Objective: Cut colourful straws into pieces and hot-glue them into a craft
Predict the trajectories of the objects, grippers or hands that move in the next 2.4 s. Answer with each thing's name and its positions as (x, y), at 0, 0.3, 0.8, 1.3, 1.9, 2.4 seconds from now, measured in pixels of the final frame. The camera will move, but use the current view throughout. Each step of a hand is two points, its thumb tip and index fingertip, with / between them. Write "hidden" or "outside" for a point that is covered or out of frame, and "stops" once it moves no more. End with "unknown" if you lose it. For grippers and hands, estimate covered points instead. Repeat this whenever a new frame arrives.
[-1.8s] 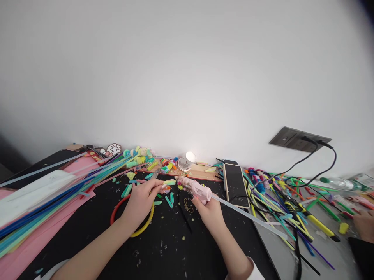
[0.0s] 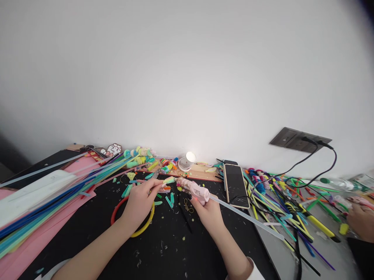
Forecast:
pink hot glue gun: (195, 190) (193, 193) (192, 192) (192, 194) stops
right hand: (192, 196)/(188, 193) (189, 199)/(189, 201) stops

